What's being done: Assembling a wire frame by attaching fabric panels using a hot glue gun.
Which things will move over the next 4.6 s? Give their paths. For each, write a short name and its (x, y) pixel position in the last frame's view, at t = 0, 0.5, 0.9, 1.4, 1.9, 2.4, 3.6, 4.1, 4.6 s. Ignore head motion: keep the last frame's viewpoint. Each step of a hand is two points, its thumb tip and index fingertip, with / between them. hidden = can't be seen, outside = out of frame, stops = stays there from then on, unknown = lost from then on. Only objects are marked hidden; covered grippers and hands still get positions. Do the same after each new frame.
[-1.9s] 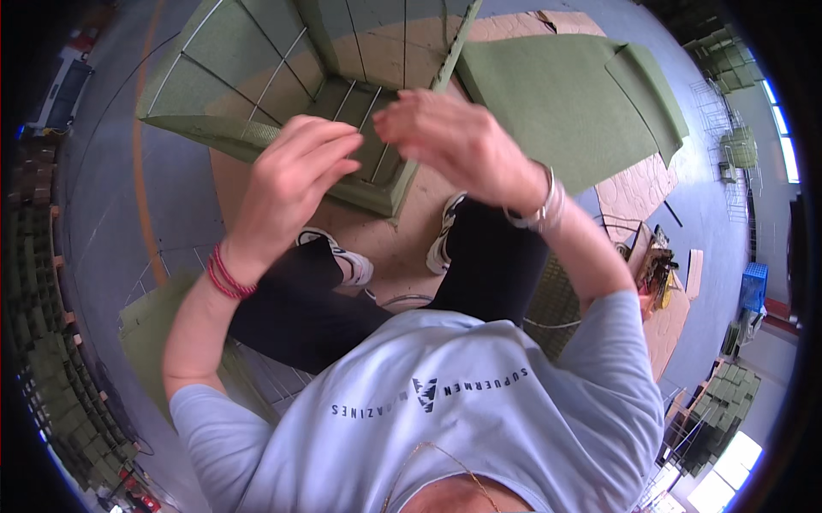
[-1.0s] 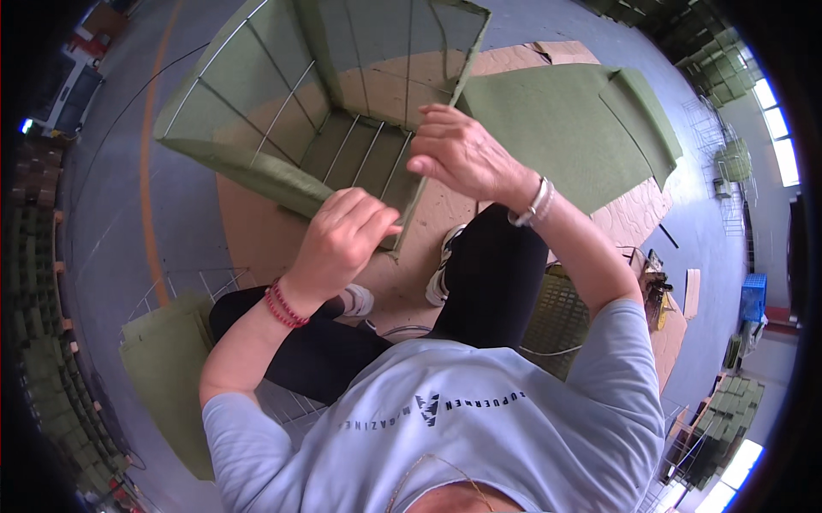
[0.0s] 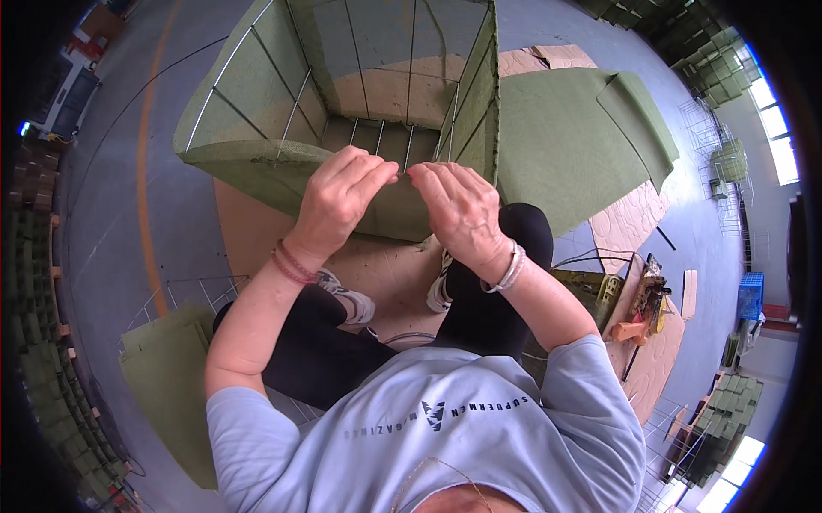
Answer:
left hand: (382, 180)/(393, 164) (431, 147)/(416, 154) (360, 175)/(368, 149) (383, 150)/(380, 143) (371, 86)/(385, 91) (325, 163)/(330, 141) (339, 154)/(334, 148) (340, 139)/(333, 147) (343, 145)/(335, 138)
right hand: (424, 184)/(418, 170) (451, 155)/(462, 160) (405, 173)/(404, 142) (413, 151)/(432, 154) (412, 128)/(424, 119) (385, 156)/(385, 147) (377, 156)/(379, 147) (358, 159)/(363, 156) (356, 157)/(360, 151)

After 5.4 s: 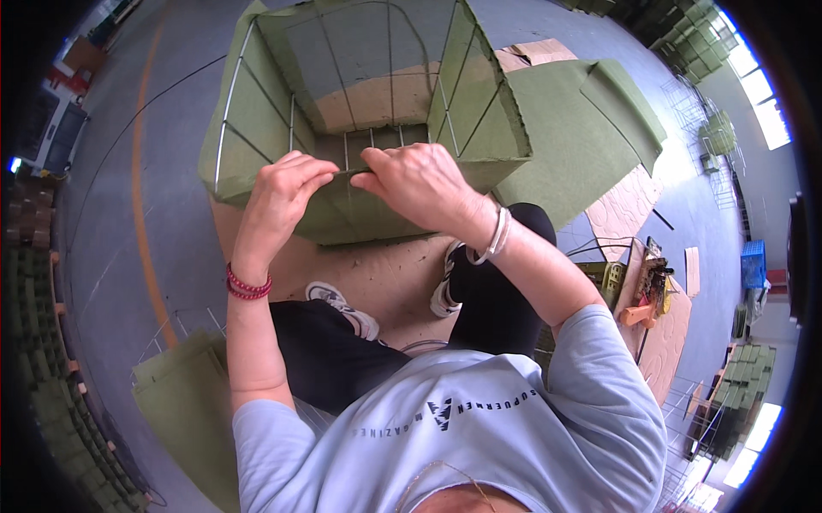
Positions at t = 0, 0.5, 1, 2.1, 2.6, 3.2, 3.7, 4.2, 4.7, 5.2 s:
green fabric-covered wire frame basket: (362, 122) (357, 123) (368, 117) (359, 116) (363, 114) (357, 121) (371, 105) (362, 105) (348, 116) (359, 108)
left hand: (325, 174)/(327, 167) (333, 186)/(329, 169) (352, 162)/(346, 147) (449, 172)/(440, 162) (457, 164)/(436, 170) (464, 173)/(443, 175) (476, 171)/(457, 171) (470, 181)/(450, 182) (398, 179)/(385, 183) (355, 137)/(358, 135)
right hand: (351, 178)/(382, 172) (418, 173)/(423, 163) (438, 160)/(441, 152) (502, 163)/(506, 161) (486, 71)/(507, 79) (468, 37)/(496, 46) (487, 22)/(505, 27) (465, 4)/(466, 5) (495, 53)/(504, 42) (442, 167)/(458, 151)

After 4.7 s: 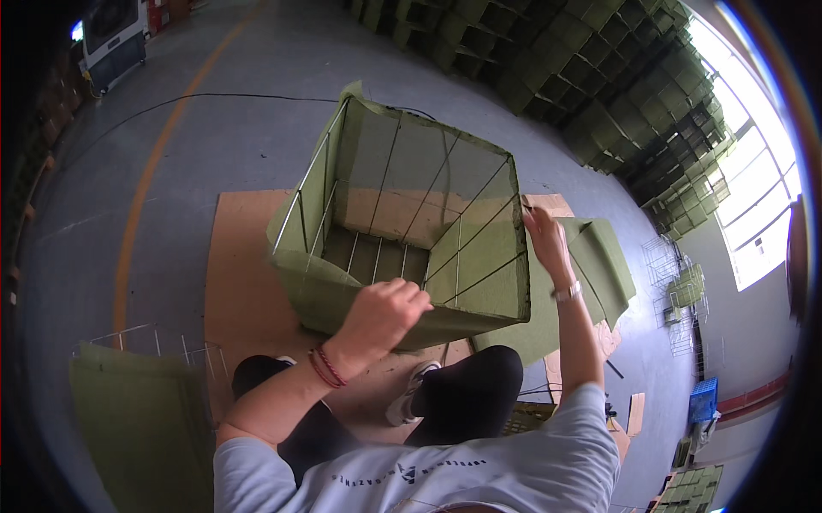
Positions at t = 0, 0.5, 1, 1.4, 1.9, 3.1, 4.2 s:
green fabric-covered wire frame basket: (396, 231) (416, 234) (423, 221) (416, 226) (402, 210) (366, 253) (380, 258)
orange hot glue gun: (597, 427) (597, 427) (597, 427) (597, 427) (597, 427) (597, 427) (592, 452)
left hand: (428, 307)/(417, 307) (409, 261)/(406, 257) (409, 107)/(400, 98) (371, 109)/(351, 106) (338, 104)/(304, 112) (252, 223)/(224, 195) (243, 233)/(225, 217)
right hand: (525, 217)/(534, 207) (461, 306)/(476, 297) (450, 323)/(469, 321) (485, 302)/(502, 300) (502, 224)/(497, 231) (484, 242)/(486, 236) (589, 454)/(585, 454)

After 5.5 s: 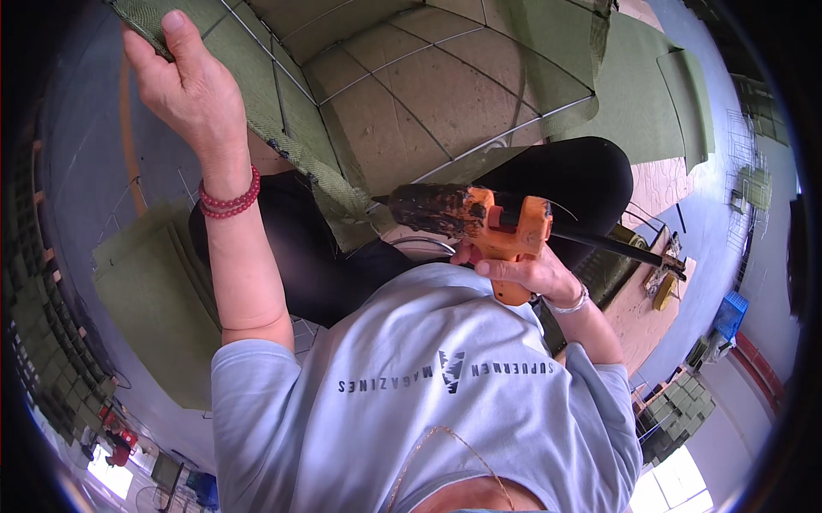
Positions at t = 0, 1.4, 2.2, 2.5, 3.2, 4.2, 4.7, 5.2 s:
orange hot glue gun: (482, 224) (449, 229) (445, 212) (442, 213) (459, 234) (484, 231) (508, 223) (531, 213)
right hand: (472, 271)/(462, 245) (444, 274)/(439, 263) (439, 261)/(428, 238) (439, 266)/(429, 244) (453, 282)/(448, 260) (475, 278)/(472, 259) (497, 270)/(496, 248) (516, 258)/(517, 232)

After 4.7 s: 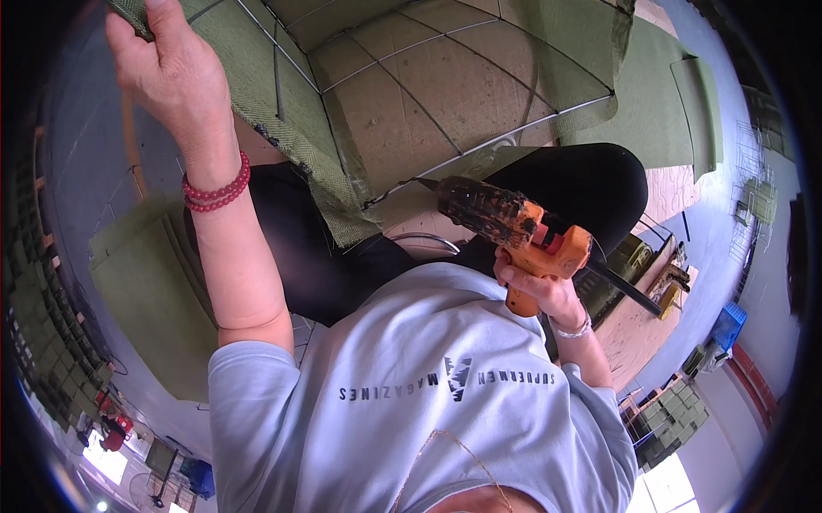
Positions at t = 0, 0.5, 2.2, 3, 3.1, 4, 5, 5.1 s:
green fabric-covered wire frame basket: (379, 77) (377, 77) hidden (399, 68) (407, 67) (398, 70) (398, 60) (397, 59)
orange hot glue gun: (516, 228) (541, 219) (477, 243) (481, 237) (485, 237) (560, 215) (593, 207) (594, 205)
right hand: (501, 276)/(501, 252) (522, 264)/(525, 237) (471, 291)/(460, 263) (468, 282)/(469, 269) (472, 282)/(473, 270) (535, 255)/(538, 224) (563, 237)/(572, 214) (565, 235)/(574, 211)

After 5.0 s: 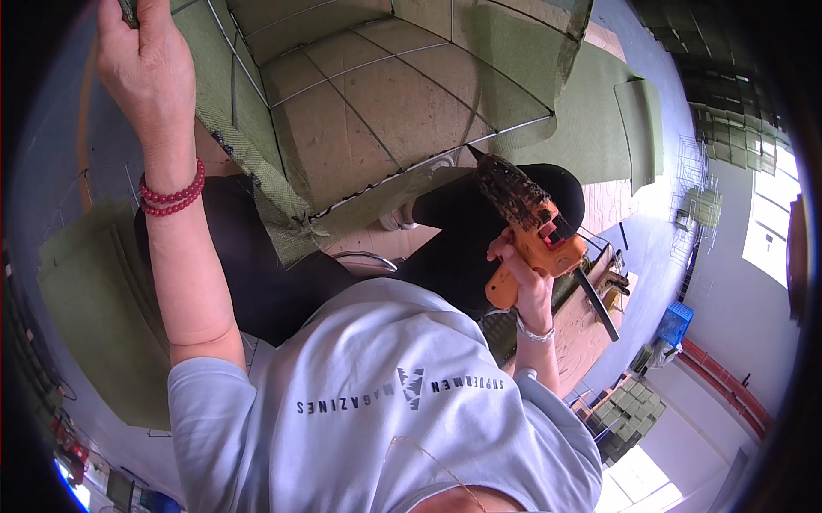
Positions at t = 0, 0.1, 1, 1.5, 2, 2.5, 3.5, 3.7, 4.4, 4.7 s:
green fabric-covered wire frame basket: (353, 80) (352, 78) (369, 73) (365, 74) (360, 69) (358, 64) (337, 16) outside outside outside
orange hot glue gun: (529, 221) (530, 219) (510, 229) (501, 233) (541, 217) (550, 215) (618, 260) (606, 327) (585, 300) (588, 291)
right hand: (501, 250)/(509, 228) (502, 247)/(511, 225) (485, 259)/(492, 236) (476, 266)/(480, 245) (511, 237)/(518, 220) (523, 230)/(529, 217) (610, 281)/(602, 252) (607, 335)/(605, 318) (593, 307)/(586, 301) (592, 300)/(580, 297)

